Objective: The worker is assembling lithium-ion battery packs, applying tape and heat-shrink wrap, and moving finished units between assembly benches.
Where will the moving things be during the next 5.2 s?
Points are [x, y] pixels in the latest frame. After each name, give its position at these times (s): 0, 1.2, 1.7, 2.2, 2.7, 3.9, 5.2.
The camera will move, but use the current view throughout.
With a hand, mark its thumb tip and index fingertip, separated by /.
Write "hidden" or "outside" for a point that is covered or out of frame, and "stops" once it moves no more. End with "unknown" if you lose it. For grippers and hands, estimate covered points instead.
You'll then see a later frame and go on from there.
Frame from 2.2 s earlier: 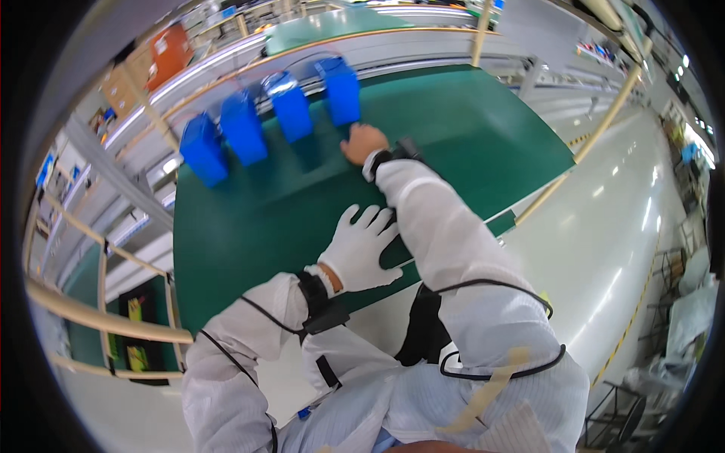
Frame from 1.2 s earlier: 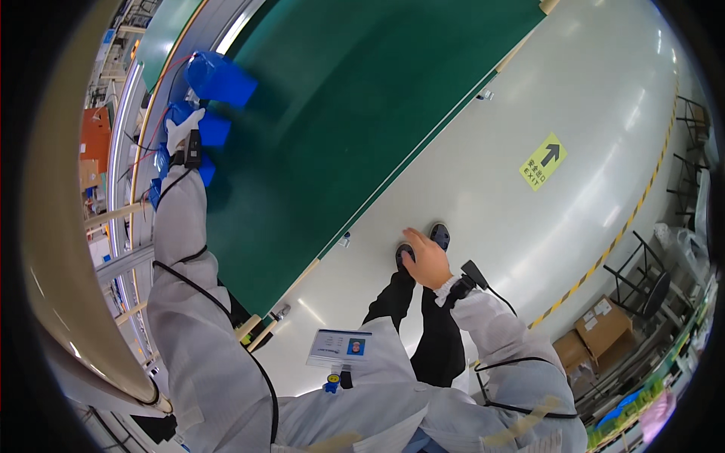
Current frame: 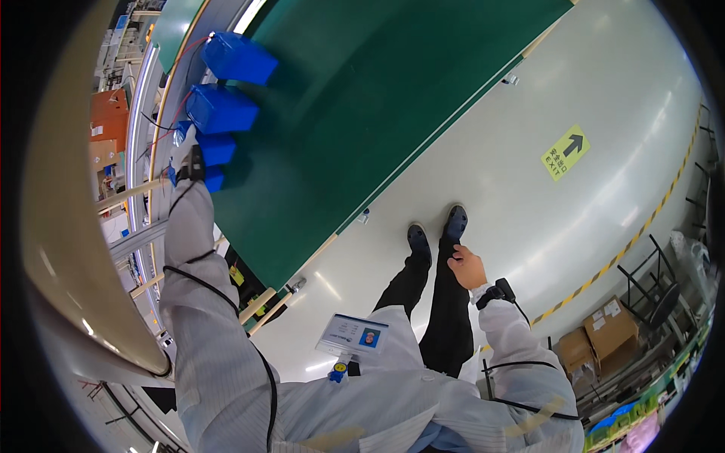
blue wrapped battery pack: [240, 59] [240, 59] [240, 59] [240, 59] [243, 59] [243, 64] [259, 73]
left hand: [196, 128]/[187, 142] [198, 153]/[193, 159] [190, 168]/[185, 176] [218, 103]/[186, 103] [236, 42]/[220, 54] [220, 40]/[219, 51] [224, 48]/[225, 55]
right hand: [450, 260]/[456, 246] [450, 293]/[457, 286] [449, 294]/[456, 286] [453, 281]/[460, 273] [479, 288]/[483, 283] [477, 275]/[480, 270] [460, 137]/[467, 122]

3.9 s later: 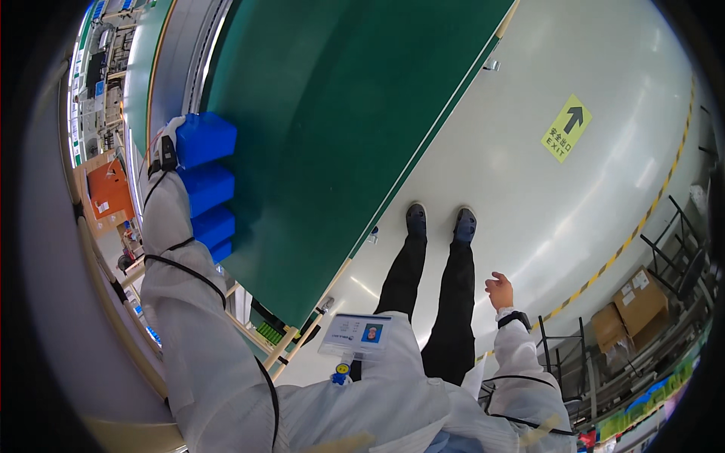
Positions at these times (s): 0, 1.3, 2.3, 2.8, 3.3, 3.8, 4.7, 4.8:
blue wrapped battery pack: [206, 138] [221, 146] [204, 154] [210, 147] [198, 149] stops
blue wrapped battery pack: [207, 187] [207, 187] [207, 187] [207, 187] [186, 198] [208, 190] [205, 179] [205, 179]
left hand: [181, 116]/[186, 123] [187, 122]/[192, 125] [175, 131]/[177, 135] [181, 122]/[186, 127] [177, 197]/[144, 165] [198, 202]/[181, 164] [377, 275]/[355, 251] [376, 278]/[357, 253]
right hand: [488, 281]/[492, 274] [430, 167]/[438, 143] [390, 123]/[423, 120] [399, 118]/[429, 120] [382, 118]/[419, 113] [395, 117]/[434, 115] [480, 254]/[486, 242] [480, 270]/[484, 257]

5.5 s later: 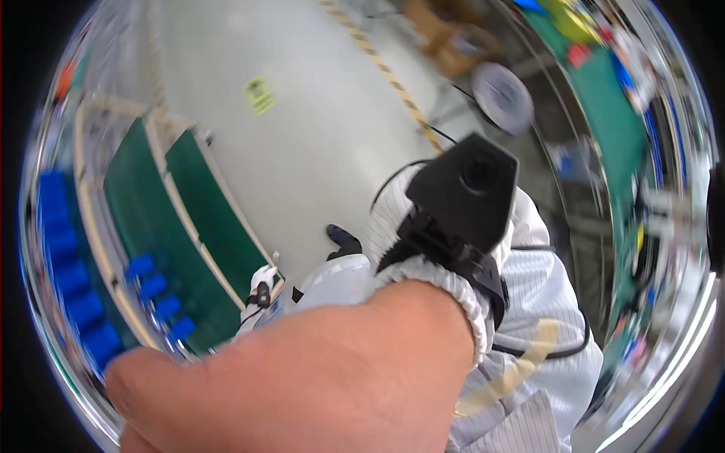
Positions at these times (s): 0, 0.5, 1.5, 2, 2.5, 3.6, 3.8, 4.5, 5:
red heat gun: hidden hidden [588, 61] [588, 61] [588, 59] [628, 133] [621, 135] [616, 140] [612, 139]
left hand: [275, 267]/[274, 265] [397, 166]/[396, 163] [502, 120]/[500, 118] [503, 121]/[496, 118] [516, 77]/[510, 71] [547, 126]/[546, 127] [550, 101]/[550, 101] [483, 101]/[480, 109] [484, 71]/[480, 78]
right hand: [191, 445]/[233, 439] [674, 246]/[681, 245] [590, 173]/[589, 174] [593, 141]/[590, 142] [564, 61]/[567, 73] [614, 140]/[615, 142] [608, 142]/[609, 143] [602, 148]/[602, 150] [595, 147]/[597, 150]

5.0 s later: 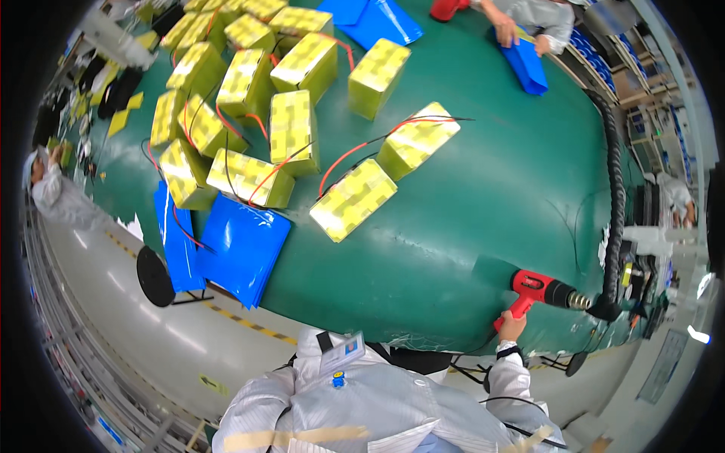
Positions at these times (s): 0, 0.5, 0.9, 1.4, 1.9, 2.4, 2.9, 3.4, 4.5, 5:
red heat gun: [535, 289] [530, 273] [517, 266] [523, 271] [523, 264] [512, 294] stops
yellow taped battery pack: [353, 200] [353, 200] [353, 200] [353, 200] [353, 200] [353, 200] [352, 193] [370, 261] [391, 296] [391, 296]
left hand: [310, 335]/[315, 340] [268, 306]/[270, 308] [264, 296]/[269, 298] [285, 318]/[286, 318] [285, 320]/[285, 318] [285, 304]/[280, 292] [351, 214]/[316, 179] [364, 282]/[356, 274] [179, 246]/[177, 241] [195, 248]/[193, 246]
right hand: [507, 312]/[513, 309] [500, 292]/[505, 289] [488, 291]/[498, 285] [493, 292]/[500, 289] [492, 290]/[504, 287] [469, 320]/[494, 319] [398, 241]/[417, 219] [386, 261]/[411, 240] [451, 300]/[472, 285] [280, 294]/[282, 270]

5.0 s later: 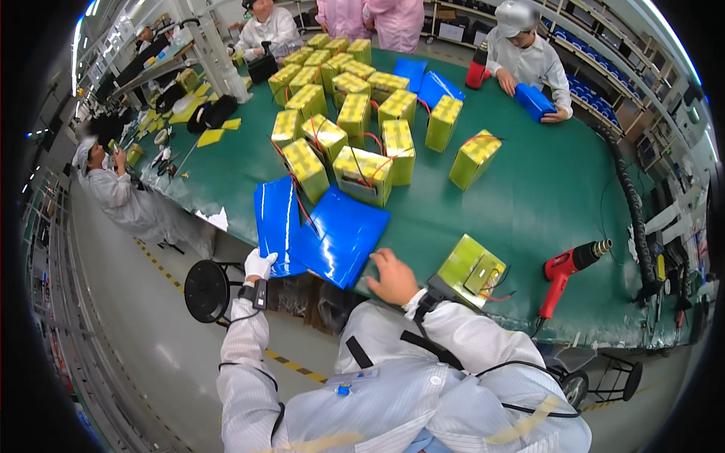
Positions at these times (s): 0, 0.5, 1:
left hand: [274, 254]/[271, 254] [270, 250]/[262, 260] [255, 229]/[250, 239]
right hand: [370, 279]/[375, 256] [352, 258]/[374, 233] [372, 269]/[386, 241]

